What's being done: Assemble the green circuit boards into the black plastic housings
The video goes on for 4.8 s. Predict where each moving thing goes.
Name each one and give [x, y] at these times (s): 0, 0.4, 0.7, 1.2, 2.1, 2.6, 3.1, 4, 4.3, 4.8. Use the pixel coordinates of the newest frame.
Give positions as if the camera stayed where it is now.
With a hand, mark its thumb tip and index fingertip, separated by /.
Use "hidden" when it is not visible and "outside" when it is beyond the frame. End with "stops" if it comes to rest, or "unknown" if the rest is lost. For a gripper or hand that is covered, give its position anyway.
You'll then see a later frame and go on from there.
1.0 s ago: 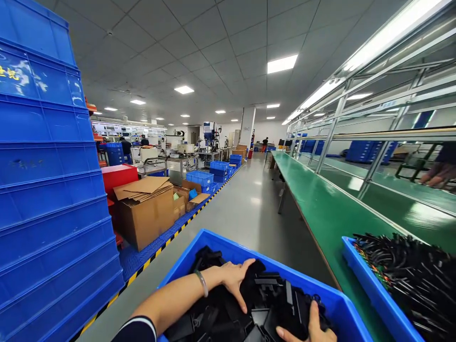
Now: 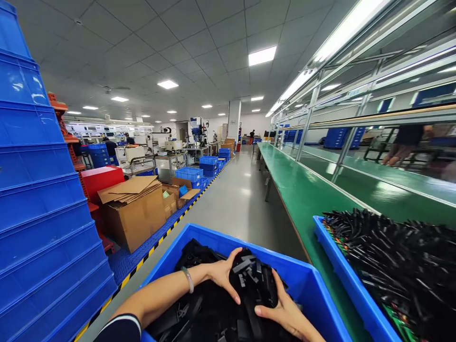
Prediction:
left hand: [237, 309]/[240, 247] [242, 320]/[251, 255] [242, 308]/[252, 255] [240, 293]/[255, 250] unknown
right hand: [256, 305]/[269, 267] [259, 317]/[265, 265] [257, 312]/[268, 265] [252, 293]/[268, 260] unknown

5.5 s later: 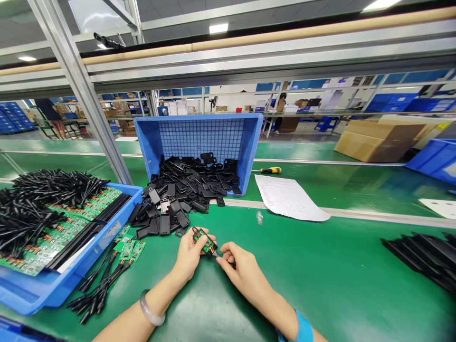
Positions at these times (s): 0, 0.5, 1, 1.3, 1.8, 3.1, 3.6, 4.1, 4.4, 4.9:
green circuit board with cables: [204, 242] [206, 243] [208, 244] [209, 246] [214, 250] [210, 241] [209, 238] [208, 236] [210, 239] hidden
black plastic housing base: [203, 241] [205, 242] [206, 243] [208, 245] [213, 250] [210, 242] [209, 239] [208, 236] [210, 243] [215, 245]
black plastic housing cover: hidden hidden hidden hidden hidden hidden hidden [226, 230] [216, 242] [216, 244]
left hand: [211, 234]/[207, 232] [210, 235]/[208, 233] [212, 236]/[209, 235] [216, 239]/[214, 240] [220, 254]/[223, 259] [221, 243]/[217, 240] unknown
right hand: [219, 257]/[218, 258] [217, 254]/[221, 268] [217, 253]/[223, 267] [216, 252]/[220, 263] [221, 249]/[216, 250] [248, 210]/[246, 213] unknown

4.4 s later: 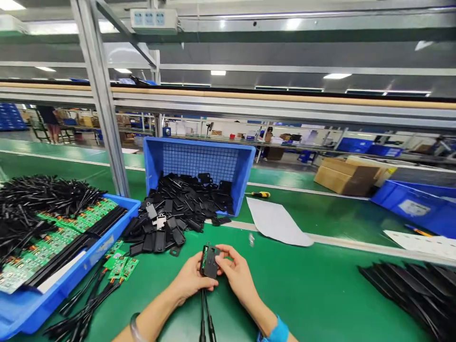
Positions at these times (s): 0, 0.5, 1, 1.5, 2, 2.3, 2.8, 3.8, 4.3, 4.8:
black plastic housing base: [205, 262] [210, 265] [209, 264] [210, 264] [212, 265] [212, 265] [211, 265] [292, 260] stops
black plastic housing cover: [211, 262] [211, 264] [210, 263] [211, 265] [213, 265] [213, 266] [211, 264] [292, 259] stops
green circuit board with cables: [118, 267] [118, 267] [118, 267] [118, 267] [118, 267] [118, 267] [118, 267] [118, 267] [115, 273] [192, 264]
left hand: [221, 285]/[216, 258] [223, 277]/[221, 262] [223, 278]/[220, 257] [226, 282]/[219, 262] [227, 286]/[220, 262] [226, 282]/[220, 265] [225, 276]/[221, 263] [205, 270]/[211, 256] [101, 303]/[105, 285] [179, 293]/[186, 270]
right hand: [216, 256]/[215, 249] [219, 250]/[215, 254] [218, 254]/[214, 245] [219, 253]/[217, 254] [220, 252]/[221, 253] [220, 251]/[223, 255] [219, 248]/[215, 259] [226, 271]/[217, 257] unknown

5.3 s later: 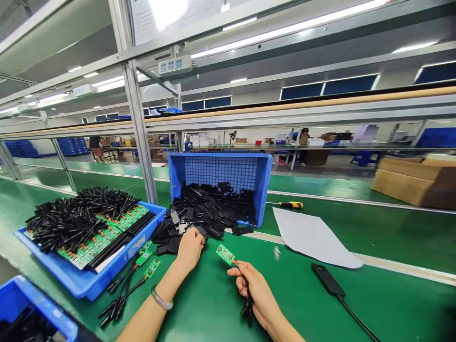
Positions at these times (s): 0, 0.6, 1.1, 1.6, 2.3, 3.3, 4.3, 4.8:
green circuit board with cables: [226, 255] [222, 256] [221, 254] [220, 255] [218, 261] [224, 274] [222, 270] [220, 264]
black plastic housing base: [202, 237] [208, 255] [216, 253] [217, 255] [217, 260] [223, 274] [222, 270] [221, 264]
left hand: [201, 245]/[205, 246] [212, 262]/[217, 246] [220, 259]/[220, 244] [222, 255]/[222, 247] [223, 254]/[219, 249] [231, 274]/[232, 274] [231, 271]/[230, 271] [232, 266]/[229, 261]
right hand: [237, 261]/[236, 267] [235, 262]/[233, 263] [233, 262]/[234, 270] [229, 265]/[232, 273] [224, 271]/[226, 281] [230, 267]/[225, 268] [250, 257]/[248, 261] [262, 241]/[262, 243]

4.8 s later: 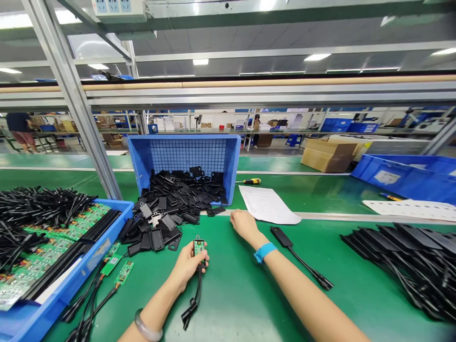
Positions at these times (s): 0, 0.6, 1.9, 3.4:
black plastic housing base: [199, 251] [195, 245] [202, 261] [214, 248]
left hand: [211, 250]/[207, 245] [211, 257]/[205, 244] [220, 285]/[217, 260] [225, 275]/[217, 241]
right hand: [233, 218]/[233, 220] [213, 213]/[213, 214] unknown

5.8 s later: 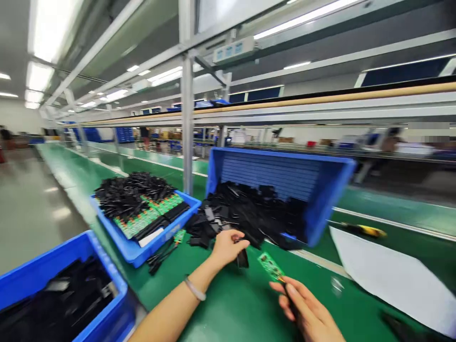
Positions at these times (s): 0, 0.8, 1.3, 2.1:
green circuit board with cables: [271, 267] [260, 271] [255, 271] [252, 273]
black plastic housing base: [242, 255] [261, 266] [259, 267] [259, 270]
left hand: [249, 244]/[246, 239] [272, 273]/[268, 258] [269, 264]/[266, 262] [269, 266]/[260, 260]
right hand: [287, 285]/[278, 283] [278, 282]/[280, 291] [273, 280]/[277, 293] [267, 287]/[269, 301]

